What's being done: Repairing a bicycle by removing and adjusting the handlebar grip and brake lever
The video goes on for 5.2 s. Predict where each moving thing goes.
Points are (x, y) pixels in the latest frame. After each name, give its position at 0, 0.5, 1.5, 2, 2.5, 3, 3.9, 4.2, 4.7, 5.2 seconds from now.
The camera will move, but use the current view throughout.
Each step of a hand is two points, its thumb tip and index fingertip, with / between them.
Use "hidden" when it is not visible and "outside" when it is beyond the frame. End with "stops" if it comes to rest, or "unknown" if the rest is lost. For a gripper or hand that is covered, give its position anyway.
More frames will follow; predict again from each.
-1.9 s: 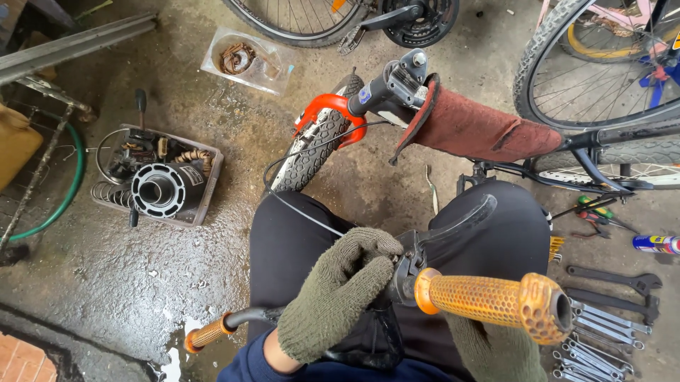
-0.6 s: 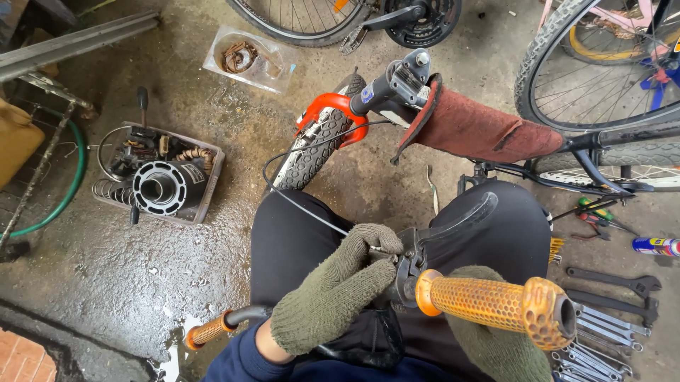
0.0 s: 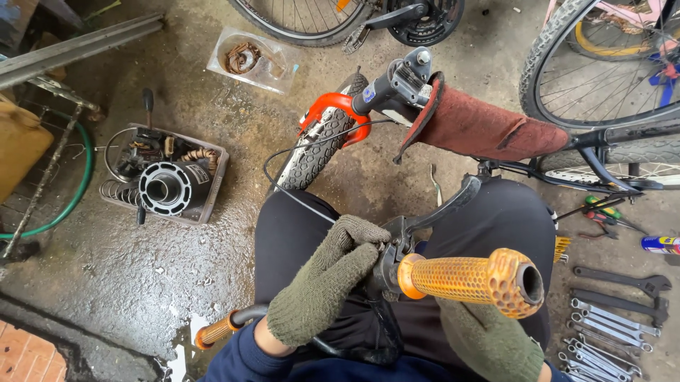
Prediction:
black handlebar with orange grips and brake lever: (389, 273) (386, 273) (378, 273) (378, 273) (410, 285) (424, 284) (415, 271) (413, 272) (367, 289) (403, 321)
long silver hex key: hidden hidden (482, 298) (514, 302) (462, 316) (465, 307) (470, 292) (466, 295) (438, 296) (447, 309)
left hand: (370, 253)/(384, 241) (369, 252)/(382, 240) (368, 242)/(384, 237) (368, 243)/(383, 236) (392, 289)/(397, 260) (400, 281)/(405, 255) (391, 268)/(393, 239) (390, 263)/(389, 235) (353, 233)/(361, 218) (388, 306)/(427, 237)
right hand: (447, 319)/(441, 295) (466, 307)/(467, 310) (477, 309)/(481, 286) (522, 278)/(526, 252) (424, 308)/(433, 268) (454, 307)/(449, 263) (432, 283)/(435, 249) (428, 292)/(429, 251) (398, 291)/(410, 241) (447, 316)/(436, 305)

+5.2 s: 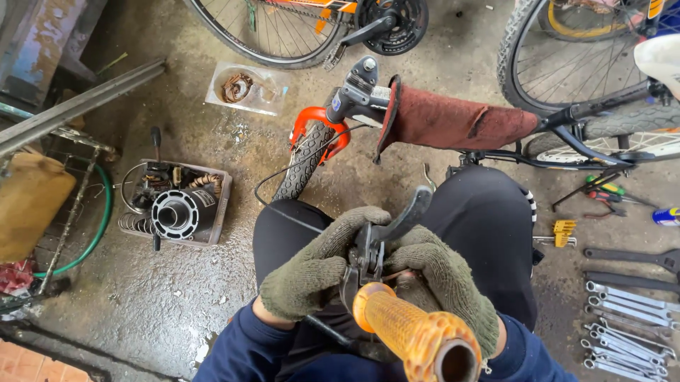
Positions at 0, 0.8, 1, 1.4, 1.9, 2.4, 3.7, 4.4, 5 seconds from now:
black handlebar with orange grips and brake lever: (359, 292) (344, 282) (348, 281) (344, 278) (347, 273) (348, 272) (351, 268) (324, 268) (314, 278)
long silver hex key: (395, 276) (416, 212) (427, 207) (425, 207) (431, 192) (422, 188) hidden hidden (405, 220)
left hand: (344, 279)/(380, 218) (347, 268)/(369, 209) (343, 264)/(376, 216) (345, 258)/(375, 212) (352, 263)/(373, 209) (348, 256)/(370, 207) (387, 320)/(380, 177) (363, 287)/(367, 200) (337, 332)/(361, 267)
right hand: (396, 282)/(385, 274) (389, 279)/(383, 272) (396, 282)/(385, 280) (398, 281)/(387, 281) (398, 265)/(387, 267) (392, 271)/(400, 245) (385, 240)/(367, 221) (359, 281)/(356, 246) (355, 290)/(356, 261)

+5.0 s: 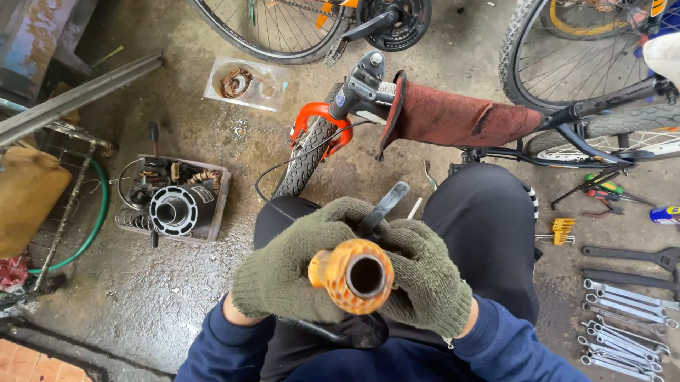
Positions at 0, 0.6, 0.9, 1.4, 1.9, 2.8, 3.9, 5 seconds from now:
black handlebar with orange grips and brake lever: (322, 271) (328, 261) (328, 256) (323, 255) (324, 251) (331, 249) (333, 244) (327, 255)
long silver hex key: (412, 213) (437, 201) (399, 222) (364, 281) (430, 202) (432, 180) (365, 248) (384, 250)
left hand: (348, 324)/(370, 259) (357, 300)/(375, 236) (362, 288)/(372, 227) (364, 285)/(366, 220) (337, 265)/(350, 196) (350, 261)/(365, 196) (359, 255)/(372, 199) (350, 276)/(355, 220)
right hand: (362, 283)/(363, 254) (367, 282)/(370, 256) (366, 272)/(362, 253) (369, 283)/(367, 270) (368, 271)/(356, 251) (382, 253)/(356, 240) (371, 255)/(355, 244) (397, 253)/(389, 240)

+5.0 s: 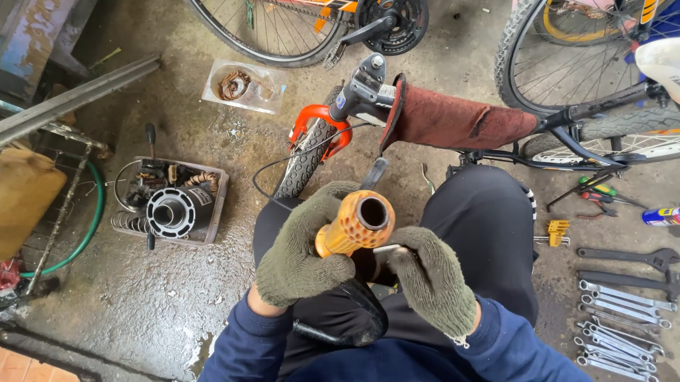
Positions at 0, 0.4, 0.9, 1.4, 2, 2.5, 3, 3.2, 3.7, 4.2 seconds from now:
black handlebar with orange grips and brake lever: (331, 253) (359, 259) (378, 251) (401, 250) (413, 259) (408, 259) (400, 269) (382, 271) (315, 236) (324, 237)
long silver hex key: (387, 249) (416, 208) (438, 204) (478, 223) (488, 238) (473, 235) (449, 244) (407, 222) (375, 232) (419, 165)
left hand: (355, 274)/(359, 219) (398, 299)/(362, 179) (382, 279)/(371, 196) (379, 268)/(381, 223) (381, 267)/(389, 229) (374, 244)/(397, 248) (365, 266)/(384, 247) (356, 252)/(377, 240) (330, 236)/(329, 192) (333, 240)/(330, 192)
right hand: (399, 253)/(392, 240) (414, 286)/(422, 220) (409, 246)/(425, 195) (455, 247)/(474, 199) (487, 313)/(480, 288) (495, 306)/(478, 288) (486, 271)/(462, 259) (401, 286)/(408, 200) (386, 245)/(378, 228) (382, 240)/(358, 222)

